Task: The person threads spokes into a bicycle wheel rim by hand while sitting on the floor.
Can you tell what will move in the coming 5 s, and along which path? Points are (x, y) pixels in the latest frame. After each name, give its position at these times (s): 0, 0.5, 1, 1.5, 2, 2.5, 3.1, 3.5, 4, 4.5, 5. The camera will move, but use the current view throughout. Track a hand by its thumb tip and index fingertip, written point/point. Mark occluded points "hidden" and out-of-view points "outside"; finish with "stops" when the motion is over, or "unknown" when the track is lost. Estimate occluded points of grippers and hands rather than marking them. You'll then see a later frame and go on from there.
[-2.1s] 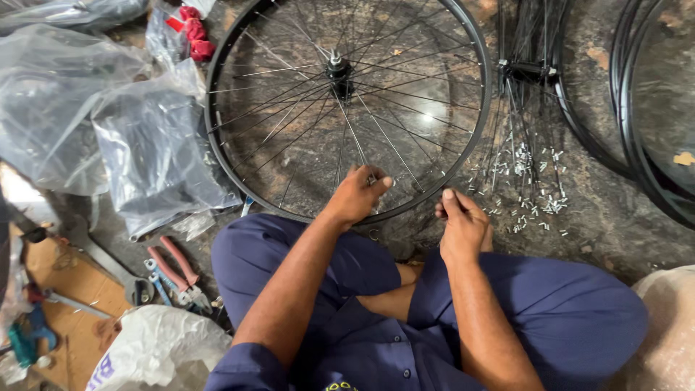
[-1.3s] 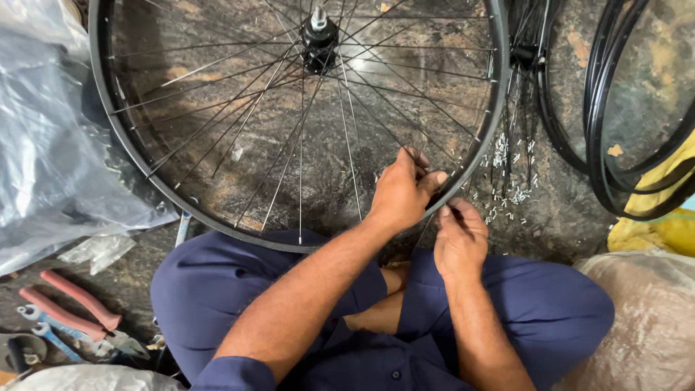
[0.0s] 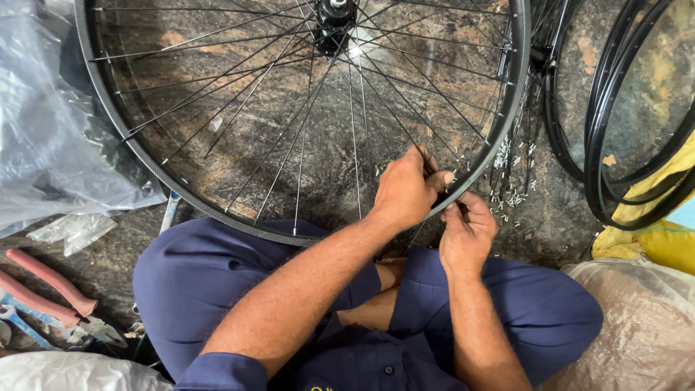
left hand: (448, 175)/(428, 171) (442, 187)/(446, 169) (449, 191)/(453, 185) (439, 190)/(452, 182) (446, 194)/(452, 184) (446, 194)/(456, 186) (447, 196)/(453, 188) (442, 193)/(453, 183) (392, 160)/(381, 149) (437, 189)/(420, 173) (440, 183)/(426, 169)
right hand: (448, 202)/(452, 192) (451, 196)/(456, 185) (451, 203)/(457, 188) (460, 213)/(454, 186) (462, 207)/(456, 191) (467, 211)/(460, 193) (475, 200)/(463, 193) (470, 195)/(460, 191) (471, 181)/(464, 180) (456, 212)/(454, 210) (447, 208)/(451, 198)

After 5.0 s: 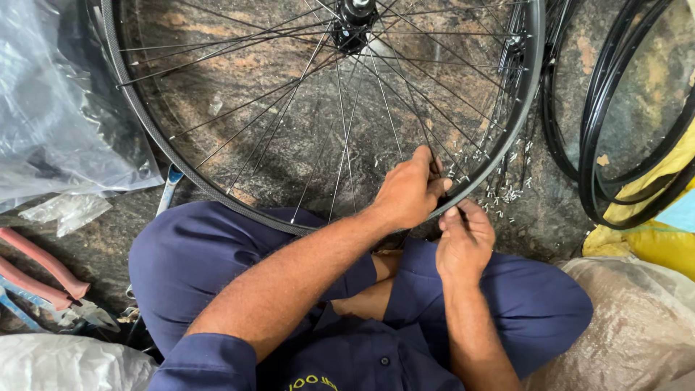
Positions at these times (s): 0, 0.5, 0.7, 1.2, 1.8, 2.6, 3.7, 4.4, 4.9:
black spoked bicycle wheel: (337, 33) (339, 32) (340, 33) (342, 33) (344, 32) (353, 26) (357, 25) (364, 18) (373, 38)
left hand: (447, 183)/(433, 169) (445, 183)/(432, 171) (446, 185)/(431, 172) (454, 192)/(436, 168) (451, 190)/(425, 168) (455, 195)/(468, 177) (469, 195)/(481, 185) (474, 186)/(477, 179) (329, 72)/(330, 47)
right hand: (451, 208)/(455, 198) (447, 208)/(450, 200) (447, 209)/(449, 200) (451, 205)/(454, 197) (449, 205)/(455, 195) (453, 207)/(462, 196) (455, 204)/(467, 191) (459, 209)/(473, 192) (467, 185)/(480, 173)

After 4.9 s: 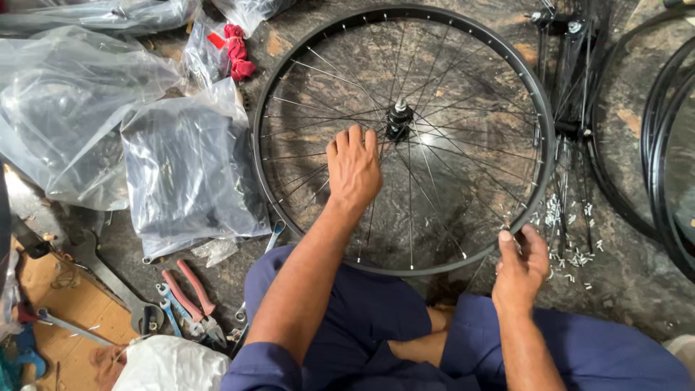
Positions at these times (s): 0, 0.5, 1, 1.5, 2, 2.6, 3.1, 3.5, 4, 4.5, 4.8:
black spoked bicycle wheel: (401, 133) (400, 136) (393, 130) (388, 126) (380, 127) (383, 131) (381, 131) (381, 131) (382, 132) (378, 124) (376, 121)
left hand: (371, 153)/(370, 139) (365, 155)/(360, 148) (422, 182)/(415, 176) (457, 220)/(441, 216) (469, 214)/(454, 210) (469, 220)/(456, 219) (469, 218)/(454, 215) (469, 219)/(454, 215) (468, 218)/(454, 216) (457, 222)/(454, 213) (453, 234)/(461, 224)
right hand: (505, 238)/(519, 229) (498, 241)/(515, 230) (489, 242)/(509, 230) (496, 237)/(505, 230) (496, 260)/(497, 253) (506, 250)/(500, 249) (499, 254)/(499, 249) (487, 250)/(491, 242) (487, 255)/(492, 246) (484, 252)/(489, 244) (471, 254)/(479, 247)

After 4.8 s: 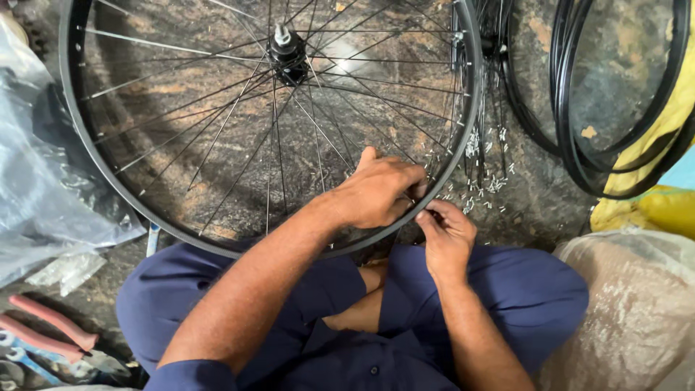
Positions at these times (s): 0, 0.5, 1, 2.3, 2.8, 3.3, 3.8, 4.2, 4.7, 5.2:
left hand: (408, 209)/(416, 195) (416, 201)/(427, 188) (417, 202)/(427, 187) (415, 201)/(427, 185) (419, 197)/(426, 187) (416, 196)/(426, 185) (419, 193)/(424, 175) (362, 191)/(349, 186) (411, 185)/(401, 179) (409, 185)/(399, 178)
right hand: (419, 213)/(427, 204) (423, 212)/(429, 203) (422, 213)/(429, 205) (424, 213)/(431, 200) (428, 214)/(432, 197) (433, 214)/(434, 198) (428, 207)/(427, 195) (430, 197)/(429, 186) (432, 209)/(432, 205) (430, 207)/(438, 202)

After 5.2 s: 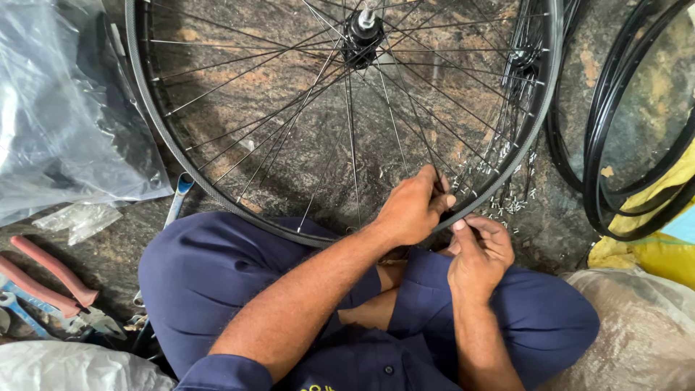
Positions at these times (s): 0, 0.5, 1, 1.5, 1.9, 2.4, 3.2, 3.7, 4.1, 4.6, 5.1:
black spoked bicycle wheel: (352, 48) (347, 46) (349, 47) (343, 32) (348, 30) (349, 33) (338, 28) (350, 26) (357, 32) stops
left hand: (450, 200)/(439, 190) (448, 197)/(436, 188) (450, 198)/(440, 186) (455, 195)/(465, 176) (454, 201)/(466, 189) (452, 203)/(468, 189) (450, 200)/(466, 185) (450, 202)/(466, 189) (455, 209)/(472, 196) stops
right hand: (459, 223)/(469, 220) (453, 223)/(466, 225) (451, 220)/(463, 215) (454, 213)/(461, 208) (452, 216)/(464, 209) (455, 215)/(462, 208) (499, 176)/(499, 167) (495, 171)/(497, 166) (487, 169)/(493, 164) (485, 169)/(490, 161) (479, 175)/(484, 173)

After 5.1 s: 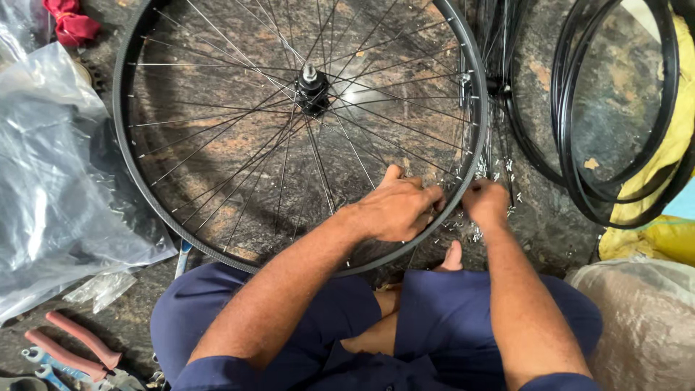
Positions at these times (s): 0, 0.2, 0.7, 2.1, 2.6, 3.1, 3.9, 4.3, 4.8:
black spoked bicycle wheel: (306, 96) (302, 96) (303, 96) (309, 98) (309, 97) (305, 91) (302, 95) (300, 97) (291, 93)
left hand: (423, 221)/(435, 208) (422, 220)/(435, 208) (421, 223)/(435, 207) (324, 142)/(313, 127) (352, 189)/(334, 174) (357, 224)/(330, 197) (403, 191)/(392, 189) (402, 191)/(391, 190) (402, 202)/(392, 184)
right hand: (462, 190)/(467, 186) (495, 180)/(496, 182) (465, 201)/(467, 188) (409, 216)/(409, 207) (411, 216)/(413, 207) (405, 213)/(408, 207) (424, 222)/(427, 210) (422, 220)/(426, 209) (425, 215)/(429, 206)

